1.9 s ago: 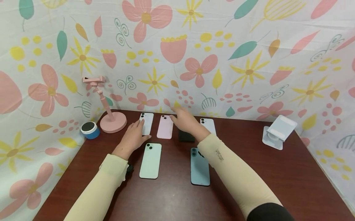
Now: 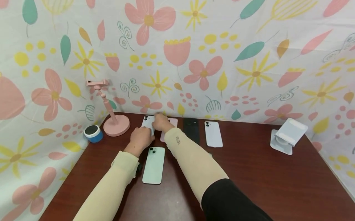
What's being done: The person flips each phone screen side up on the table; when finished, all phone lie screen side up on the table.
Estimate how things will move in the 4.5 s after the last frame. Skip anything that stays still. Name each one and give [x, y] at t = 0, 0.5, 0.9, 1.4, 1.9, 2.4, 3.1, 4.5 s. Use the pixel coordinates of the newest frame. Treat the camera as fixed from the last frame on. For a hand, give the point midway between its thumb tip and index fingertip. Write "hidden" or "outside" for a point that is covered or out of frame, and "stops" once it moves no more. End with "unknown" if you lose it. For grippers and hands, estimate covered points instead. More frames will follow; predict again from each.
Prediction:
left hand: [157, 137] [159, 137] [159, 137] [157, 136] [156, 131] [156, 130] [155, 128] [150, 125]
right hand: [160, 118] [160, 117] [160, 117] [162, 117] [161, 116] [161, 116] [159, 113] [158, 111]

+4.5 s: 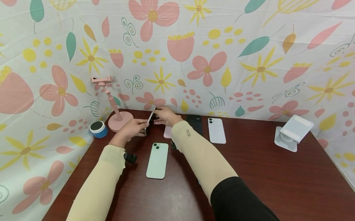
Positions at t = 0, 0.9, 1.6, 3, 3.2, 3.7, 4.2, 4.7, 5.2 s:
left hand: [154, 122] [151, 121] [149, 123] [147, 125] [146, 125] [146, 126] [147, 127] [147, 126] [149, 119]
right hand: [161, 108] [159, 110] [160, 115] [160, 117] [160, 117] [161, 117] [161, 117] [161, 117] [162, 113]

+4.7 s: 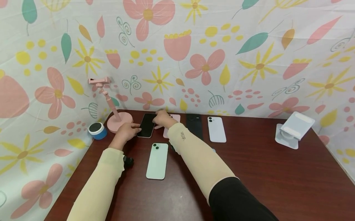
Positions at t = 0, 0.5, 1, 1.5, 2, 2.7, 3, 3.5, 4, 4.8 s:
left hand: [146, 127] [148, 120] [157, 119] [165, 122] [173, 124] [179, 129] [180, 135] stops
right hand: [160, 117] [161, 113] [165, 109] [174, 107] [183, 108] [186, 112] [186, 116] [185, 117] [183, 115] [185, 118]

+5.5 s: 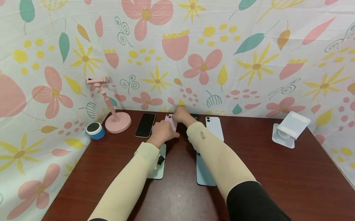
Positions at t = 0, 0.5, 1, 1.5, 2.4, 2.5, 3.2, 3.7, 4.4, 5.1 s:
left hand: [180, 133] [178, 134] [177, 133] [175, 131] [177, 124] [177, 124] [174, 122] [173, 122] stops
right hand: [182, 116] [182, 116] [181, 114] [181, 110] [179, 108] [179, 108] [178, 108] [176, 108] [177, 110] [177, 111]

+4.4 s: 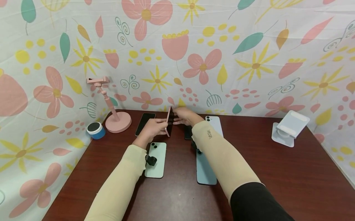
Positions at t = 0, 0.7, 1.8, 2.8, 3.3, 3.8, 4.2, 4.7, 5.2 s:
left hand: [173, 122] [170, 121] [166, 124] [167, 126] [167, 127] [167, 127] [167, 124] [177, 120] [188, 121]
right hand: [177, 110] [177, 111] [177, 115] [178, 115] [178, 115] [178, 115] [181, 112] [187, 108] [195, 108]

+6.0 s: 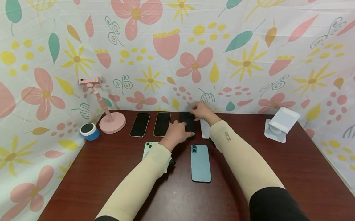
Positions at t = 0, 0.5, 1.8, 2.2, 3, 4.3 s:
left hand: [195, 128] [198, 134] [199, 137] [200, 139] [199, 135] [196, 127]

